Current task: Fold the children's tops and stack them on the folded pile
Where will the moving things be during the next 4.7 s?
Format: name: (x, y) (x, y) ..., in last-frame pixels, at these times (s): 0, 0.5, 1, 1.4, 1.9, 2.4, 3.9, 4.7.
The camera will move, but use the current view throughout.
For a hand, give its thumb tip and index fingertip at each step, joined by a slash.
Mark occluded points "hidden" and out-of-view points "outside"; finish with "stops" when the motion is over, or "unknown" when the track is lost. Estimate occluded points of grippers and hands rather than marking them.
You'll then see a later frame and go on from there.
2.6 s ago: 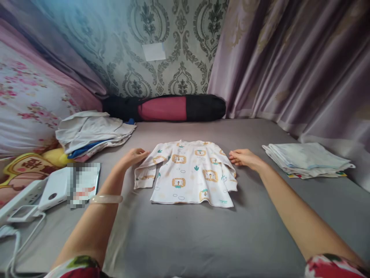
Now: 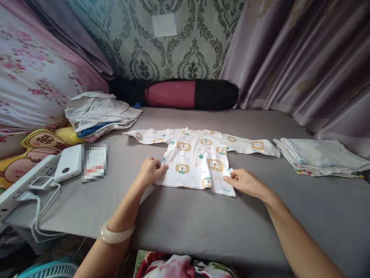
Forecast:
left hand: (166, 166)/(161, 170) (169, 157)/(161, 166) (169, 147)/(167, 152) (171, 147)/(171, 145) (186, 145)/(182, 139) (195, 144)/(193, 140) unknown
right hand: (224, 178)/(238, 183) (231, 164)/(238, 171) (203, 159)/(205, 149) (202, 158)/(205, 148) (206, 153)/(211, 144) (200, 151)/(202, 142) (207, 132)/(205, 130) (208, 129)/(207, 129)

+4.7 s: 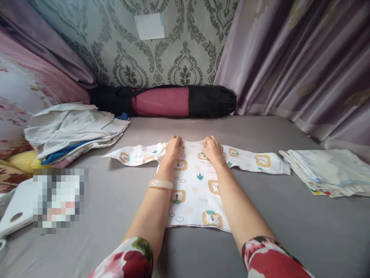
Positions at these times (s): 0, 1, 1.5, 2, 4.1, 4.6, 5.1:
left hand: (180, 142)/(183, 142) (182, 160)/(180, 149) (188, 224)/(188, 189) (183, 180)/(185, 169) (231, 165)/(227, 151) (234, 167)/(224, 148) (226, 159)/(222, 147)
right hand: (206, 142)/(204, 141) (200, 159)/(203, 146) (191, 210)/(188, 187) (218, 179)/(210, 172) (261, 130)/(255, 126) (257, 134)/(253, 129) (236, 129)/(234, 131)

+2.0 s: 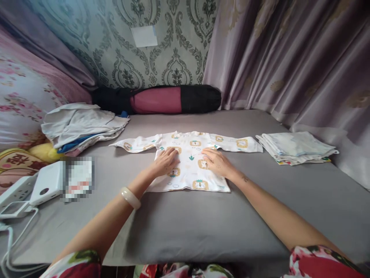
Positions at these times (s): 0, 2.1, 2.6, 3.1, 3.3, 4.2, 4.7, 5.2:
left hand: (178, 160)/(180, 153) (217, 147)/(214, 137) (219, 149)/(212, 136) (213, 143)/(209, 134) (189, 132)/(189, 133) (178, 139)/(180, 138) (171, 140)/(174, 138) (171, 142)/(173, 140)
right hand: (205, 156)/(200, 153) (237, 117)/(233, 114) (235, 120)/(231, 117) (218, 118)/(217, 119) (211, 121)/(211, 123) (196, 128)/(195, 128) (184, 139)/(185, 133) (190, 139)/(200, 134)

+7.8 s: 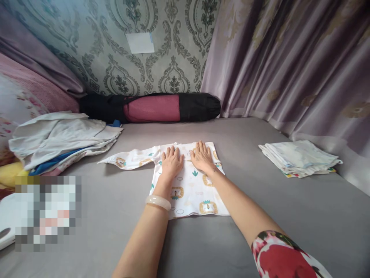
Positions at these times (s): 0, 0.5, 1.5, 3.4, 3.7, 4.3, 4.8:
left hand: (182, 156)/(178, 149) (180, 155)/(175, 148) (180, 156)/(176, 149) (116, 161)/(105, 161) (120, 153)/(118, 153) (124, 128)/(125, 132) (143, 129)/(142, 126)
right hand: (192, 151)/(197, 143) (201, 149)/(209, 142) (191, 149)/(200, 142) (156, 156)/(159, 148) (161, 152)/(160, 147) (149, 160)/(160, 147) (171, 148)/(171, 143)

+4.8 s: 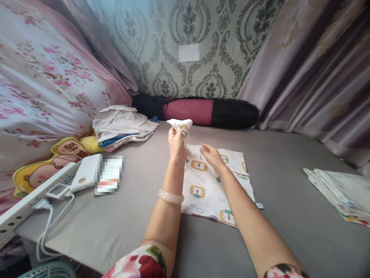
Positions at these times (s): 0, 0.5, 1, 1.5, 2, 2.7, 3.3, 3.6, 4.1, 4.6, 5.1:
left hand: (180, 127)/(180, 125) (215, 142)/(216, 143) (206, 155)/(204, 149) (198, 153)/(195, 149) (186, 154)/(185, 157) (204, 152)/(204, 148) (208, 157)/(207, 150) (203, 153)/(200, 147) (201, 152)/(197, 147) (199, 152)/(194, 147) (211, 158)/(211, 151)
right hand: (199, 149)/(199, 145) (236, 147)/(217, 148) (229, 150)/(228, 149) (226, 158)/(226, 155) (228, 157)/(226, 156) (229, 155)/(226, 151) (210, 161)/(209, 152) (216, 158)/(218, 150) (219, 157)/(223, 151) (227, 157)/(234, 153) (215, 159)/(213, 151)

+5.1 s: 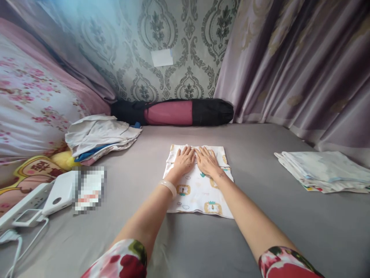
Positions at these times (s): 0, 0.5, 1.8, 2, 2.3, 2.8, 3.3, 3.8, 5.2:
white lion-print children's top: (199, 177) (198, 176) (199, 176) (198, 176) (198, 176) (199, 177) (199, 177) (199, 175) (199, 158)
left hand: (194, 156)/(194, 149) (191, 154)/(187, 147) (179, 154)/(178, 149) (173, 157)/(171, 154) (169, 173)/(165, 168) (165, 201)/(155, 207) (164, 195)/(163, 188) (165, 179)/(166, 174) (181, 155)/(179, 146)
right hand: (198, 156)/(196, 149) (203, 154)/(205, 147) (215, 154)/(215, 148) (222, 160)/(222, 152) (233, 174)/(230, 164) (242, 206)/(240, 196) (245, 217)/(237, 213) (248, 205)/(238, 205) (213, 160)/(217, 151)

